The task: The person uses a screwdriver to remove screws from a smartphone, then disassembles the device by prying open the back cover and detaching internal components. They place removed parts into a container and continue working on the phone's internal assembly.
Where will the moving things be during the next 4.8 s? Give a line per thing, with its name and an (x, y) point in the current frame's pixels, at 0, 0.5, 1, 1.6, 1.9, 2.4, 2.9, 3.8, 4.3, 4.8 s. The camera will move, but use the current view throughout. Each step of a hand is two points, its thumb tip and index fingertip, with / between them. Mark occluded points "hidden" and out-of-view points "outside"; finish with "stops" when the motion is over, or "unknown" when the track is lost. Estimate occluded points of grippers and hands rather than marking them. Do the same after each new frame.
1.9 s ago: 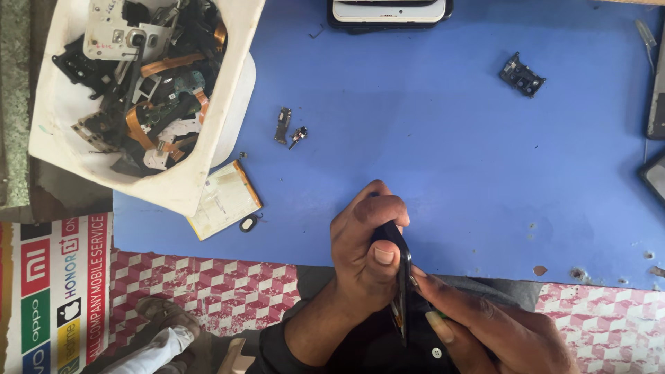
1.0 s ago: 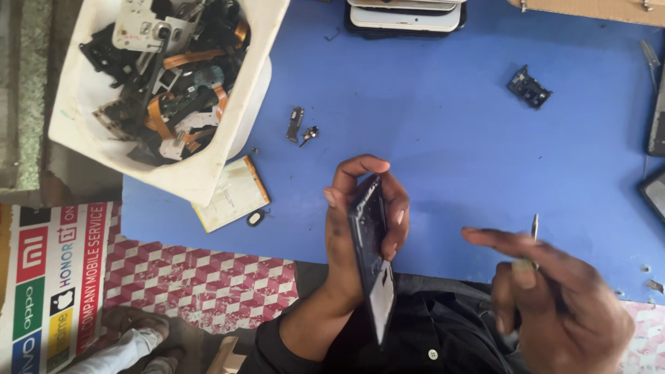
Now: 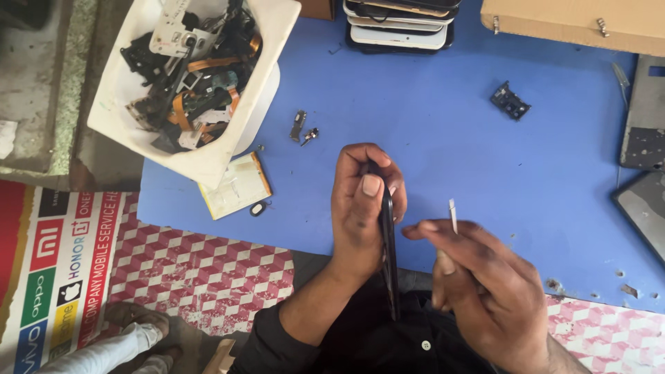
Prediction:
black smartphone frame with black and silver inner plate: (389, 247) (379, 216) (377, 221) (377, 223) (378, 235) (390, 246) (387, 244) (387, 235) (396, 240) (407, 228)
green and black screwdriver: (457, 260) (428, 280) (423, 289) (428, 286) (430, 285) (425, 297) (416, 295) (401, 291) (416, 305) (417, 295)
left hand: (370, 178)/(384, 164) (373, 205)/(363, 160) (369, 218)/(356, 168) (385, 245)/(343, 191) (375, 267)/(338, 203) (369, 292)/(338, 217) (347, 289)/(340, 207) (344, 285)/(332, 210) (331, 325)/(342, 230) (350, 269)/(346, 228)
right hand: (443, 258)/(433, 227) (423, 287)/(419, 249) (419, 289)/(415, 253) (424, 271)/(431, 242) (424, 281)/(429, 254) (430, 302)/(429, 270) (411, 300)/(410, 279) (407, 280)/(405, 259) (414, 297)/(420, 277) (403, 274)/(416, 271)

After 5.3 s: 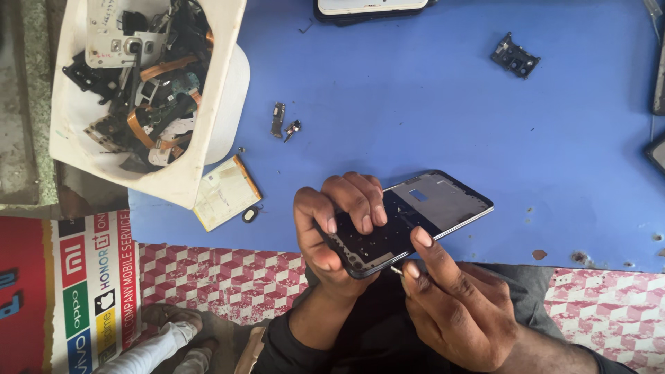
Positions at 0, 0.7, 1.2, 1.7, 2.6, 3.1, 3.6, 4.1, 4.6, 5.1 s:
black smartphone frame with black and silver inner plate: (403, 221) (414, 199) (438, 174) (441, 132) (382, 136) (408, 153) (421, 152) (413, 151) (418, 153) (439, 145)
green and black screwdriver: (418, 287) (570, 234) (531, 221) (548, 219) (604, 117) (567, 35) (606, 31) (619, 31) outside outside
left hand: (324, 269)/(334, 226) (343, 177)/(340, 158) (387, 157)/(404, 118) (397, 121)/(387, 94) (368, 170)/(325, 117) (384, 200)/(361, 128) (395, 200)/(374, 127) (396, 194)/(379, 131) (397, 194)/(382, 127) (393, 172)/(386, 139)
right hand: (411, 267)/(415, 263) (606, 229)/(561, 190) (530, 244)/(571, 213) (520, 188)/(545, 176) (551, 102)/(564, 91) (541, 62)/(582, 74) (593, 61)/(631, 58) (611, 78)/(652, 66) outside outside

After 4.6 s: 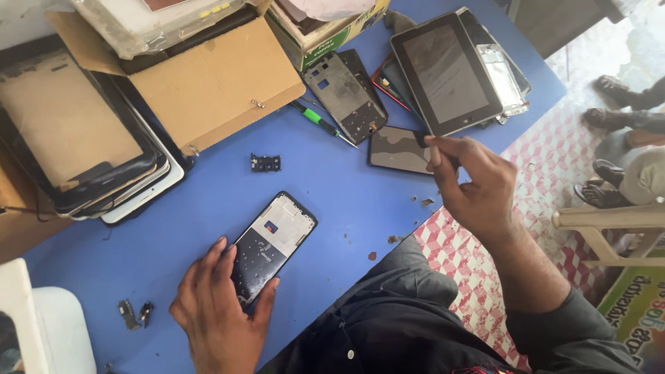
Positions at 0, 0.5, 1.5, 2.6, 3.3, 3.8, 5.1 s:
black smartphone frame with black and silver inner plate: (267, 246) (274, 233) (274, 233) (274, 233) (280, 230) (282, 222) (280, 201)
left hand: (274, 282)/(228, 251) (255, 274)/(232, 260) (235, 249)/(219, 240) (231, 258)/(208, 247) (233, 263)/(213, 259) (234, 252)/(220, 253) outside
right hand: (437, 150)/(434, 141) (430, 172)/(454, 149) (443, 109)/(472, 52) (416, 106)/(418, 107) (315, 217)/(299, 198) (319, 194)/(311, 181) (339, 174)/(333, 159)

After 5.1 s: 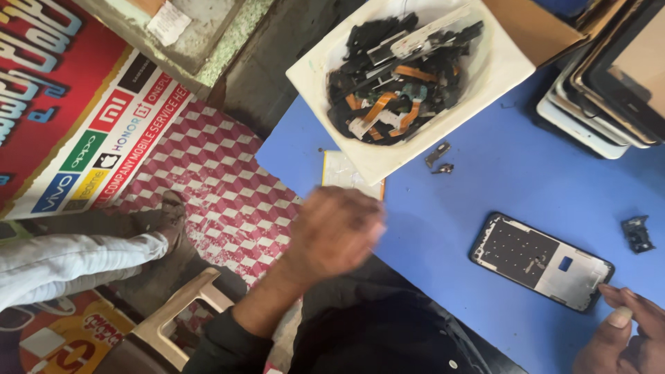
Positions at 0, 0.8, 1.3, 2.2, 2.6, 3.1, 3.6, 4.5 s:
left hand: (381, 224)/(379, 219) (310, 132)/(291, 110) (328, 117)/(299, 108) (384, 170)/(336, 149) (342, 124)/(318, 119) (324, 104)/(305, 99) (325, 109)/(302, 90) (327, 114)/(302, 91)
right hand: (613, 322)/(619, 305) (438, 332)/(436, 324) (460, 316)/(442, 304) (486, 348)/(491, 339) (494, 283)/(486, 292) (444, 221)/(443, 228) unknown

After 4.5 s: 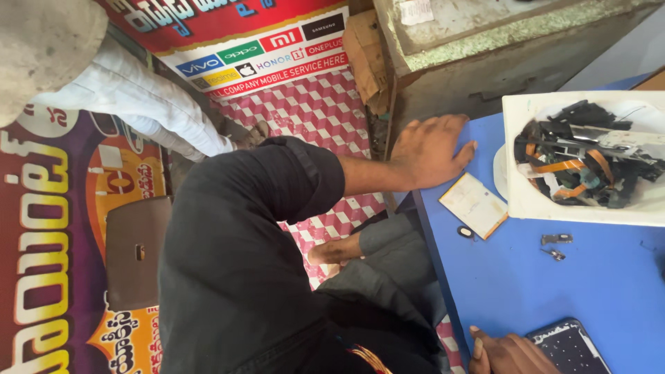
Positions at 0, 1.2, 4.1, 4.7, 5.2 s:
left hand: (472, 147)/(463, 119) (466, 151)/(461, 119) (444, 152)/(443, 129) (453, 152)/(453, 123) (448, 151)/(449, 124)
right hand: (476, 333)/(478, 327) (479, 329)/(471, 312) (349, 368)/(334, 344) (384, 353)/(382, 347) (379, 366)/(374, 337)

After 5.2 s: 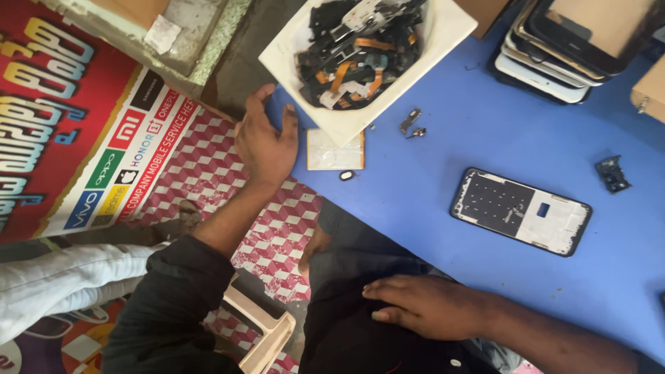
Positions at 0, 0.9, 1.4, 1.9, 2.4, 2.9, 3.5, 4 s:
small oval black and white speaker part: (346, 176) (346, 176) (347, 170) (384, 188) (429, 208) (443, 199) (431, 189) (432, 178)
left hand: (290, 108)/(268, 88) (325, 173)/(314, 123) (348, 185)/(343, 167) (353, 194)/(351, 183) (424, 211)/(422, 198) (433, 198)/(435, 188) (426, 197)/(428, 182) (427, 187)/(427, 170)
right hand: (375, 317)/(364, 296) (414, 278)/(399, 291) (425, 264)/(401, 279) (445, 252)/(417, 261) (430, 223)/(443, 196) (452, 206)/(455, 198) (435, 210)/(443, 191) (449, 203)/(447, 182)

